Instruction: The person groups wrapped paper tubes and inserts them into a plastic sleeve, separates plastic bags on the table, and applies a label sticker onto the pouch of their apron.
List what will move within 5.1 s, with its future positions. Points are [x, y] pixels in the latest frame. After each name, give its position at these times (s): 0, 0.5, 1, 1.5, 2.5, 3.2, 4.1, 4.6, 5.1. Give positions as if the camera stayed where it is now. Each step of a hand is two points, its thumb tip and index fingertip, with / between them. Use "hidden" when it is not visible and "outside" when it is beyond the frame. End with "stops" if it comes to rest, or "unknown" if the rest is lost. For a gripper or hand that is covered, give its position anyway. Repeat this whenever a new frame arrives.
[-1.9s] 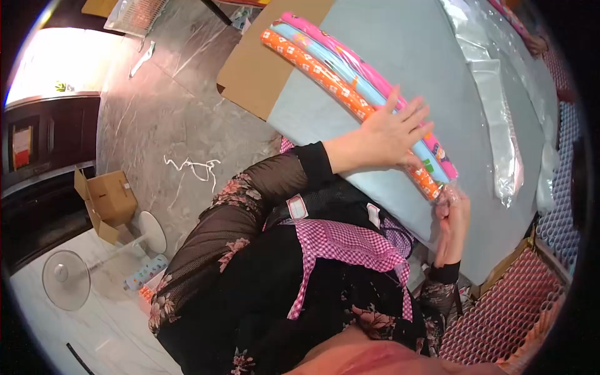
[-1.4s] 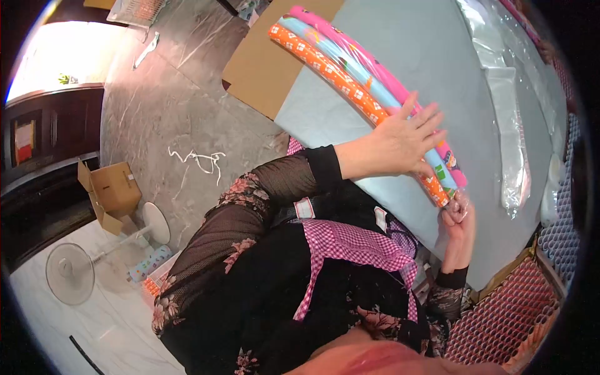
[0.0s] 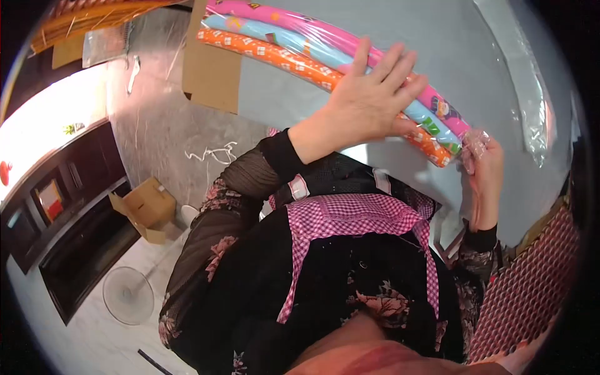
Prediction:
three patterned paper tubes in a clear sleeve: [342, 62] [352, 67] [348, 53] [336, 51] [336, 43] [335, 47] [354, 64] [335, 52] [348, 57]
left hand: [407, 129]/[422, 81] [405, 107]/[415, 67] [394, 95]/[404, 47] [402, 124]/[415, 67] unknown
right hand: [466, 131]/[466, 141] [460, 139]/[455, 141] [435, 135]/[435, 147] [443, 138]/[440, 140] [451, 135]/[449, 138] [453, 127]/[452, 130] [460, 126]/[455, 136] [456, 120]/[455, 132] [502, 172]/[501, 158]

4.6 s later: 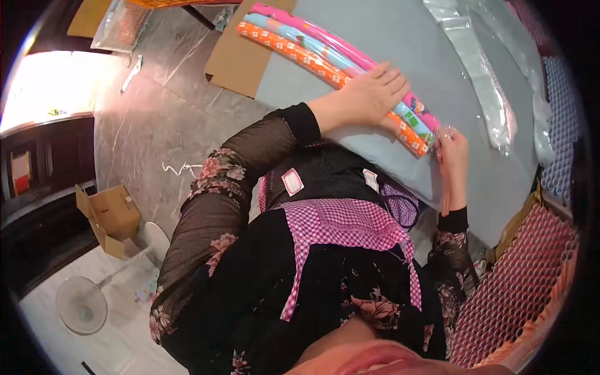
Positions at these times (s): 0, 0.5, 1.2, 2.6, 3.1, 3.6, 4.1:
three patterned paper tubes in a clear sleeve: [345, 66] [355, 71] [359, 74] [371, 77] [366, 90] [374, 97] [390, 109]
left hand: [397, 131]/[406, 85] [398, 130]/[408, 86] [397, 127]/[409, 81] [254, 23]/[274, 26] [235, 25]/[262, 32] [268, 17]/[274, 28] [316, 41]/[305, 19]
right hand: [437, 128]/[437, 137] [479, 170]/[476, 161] [431, 146]/[442, 122] [475, 172]/[483, 160] [488, 203]/[497, 190] [466, 175]/[470, 165] [460, 172]/[462, 166]

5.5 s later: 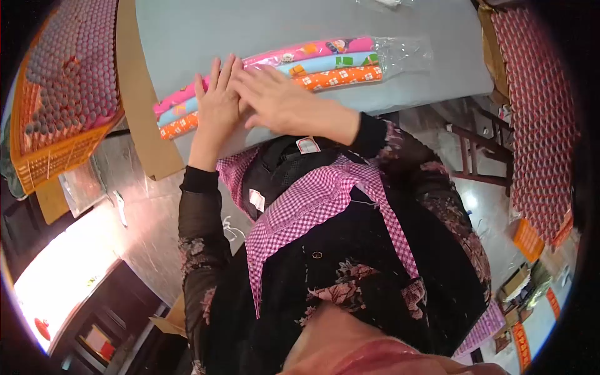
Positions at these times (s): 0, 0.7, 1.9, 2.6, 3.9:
three patterned paper tubes in a clear sleeve: [267, 78] [242, 85] [239, 80] [245, 79] [256, 71]
left hand: [249, 92]/[238, 61] [251, 90]/[229, 61] [249, 88]/[228, 60] [241, 97]/[216, 64] [208, 110]/[184, 84]
right hand: [252, 116]/[239, 80] [330, 67]/[333, 37] [360, 43]/[360, 30] [353, 46]/[356, 26] [223, 122]/[205, 85]

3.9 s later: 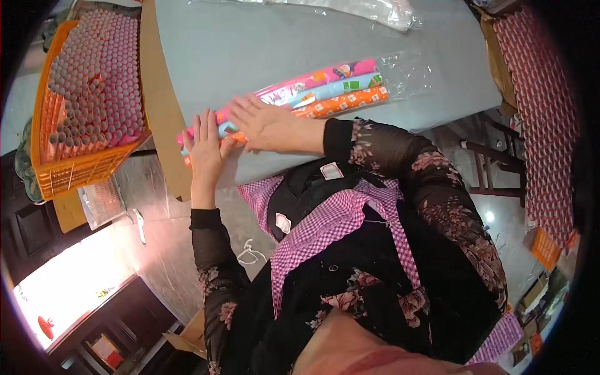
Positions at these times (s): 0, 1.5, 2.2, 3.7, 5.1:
three patterned paper tubes in a clear sleeve: [279, 101] [240, 106] [178, 64] [171, 59] [168, 45]
left hand: [235, 138]/[211, 112] [229, 176]/[196, 164] [194, 103]/[167, 114] [162, 102]/[152, 103] [205, 112]/[176, 108]
right hand: [250, 149]/[232, 114] [396, 67]/[399, 47] [392, 70]/[395, 50] [392, 69]/[391, 51] [389, 73]/[391, 56]

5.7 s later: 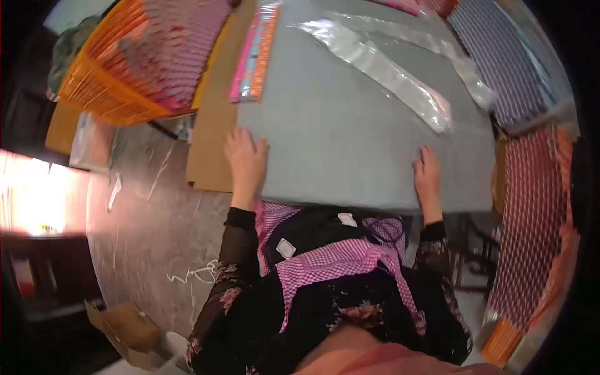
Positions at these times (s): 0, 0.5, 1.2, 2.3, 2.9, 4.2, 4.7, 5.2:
single clear plastic sleeve: hidden hidden [386, 71] [353, 115] [352, 108] [337, 115] [351, 125] [352, 123]
left hand: [263, 141]/[244, 128] [262, 141]/[246, 129] [261, 141]/[247, 130] [369, 158]/[375, 153] [352, 162]/[348, 153] [357, 171]/[356, 170] [383, 196]/[373, 185] [365, 188]/[363, 182]
right hand: [418, 161]/[423, 149] [418, 120]/[422, 111] [429, 118]/[431, 118] [389, 183]/[393, 170] [411, 169]/[411, 182] [375, 187]/[379, 192] [378, 191]/[380, 187] [389, 187]/[393, 187]

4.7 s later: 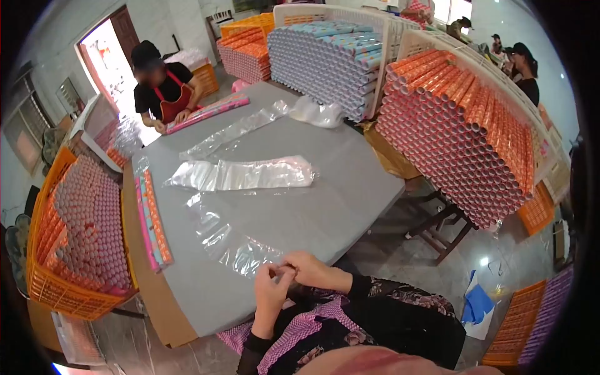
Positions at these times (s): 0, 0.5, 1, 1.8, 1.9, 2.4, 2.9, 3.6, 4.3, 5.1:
single clear plastic sleeve: [230, 244] [230, 242] [228, 239] [240, 231] [242, 227] [244, 207] [260, 209] [262, 209] [264, 209] [257, 209]
left hand: [290, 272]/[278, 270] [275, 275]/[270, 273] [271, 275]/[266, 276] [288, 280]/[276, 259] [284, 279]/[272, 259] [271, 278]/[264, 264] [185, 250]/[175, 223] [150, 289]/[105, 177] [182, 297]/[158, 221] [256, 288]/[241, 248]
right hand: [284, 271]/[284, 267] [289, 262]/[293, 259] [285, 273]/[282, 265] [294, 244]/[297, 241] [293, 235]/[294, 234] [294, 210]/[296, 190] [330, 209]/[333, 198] stops

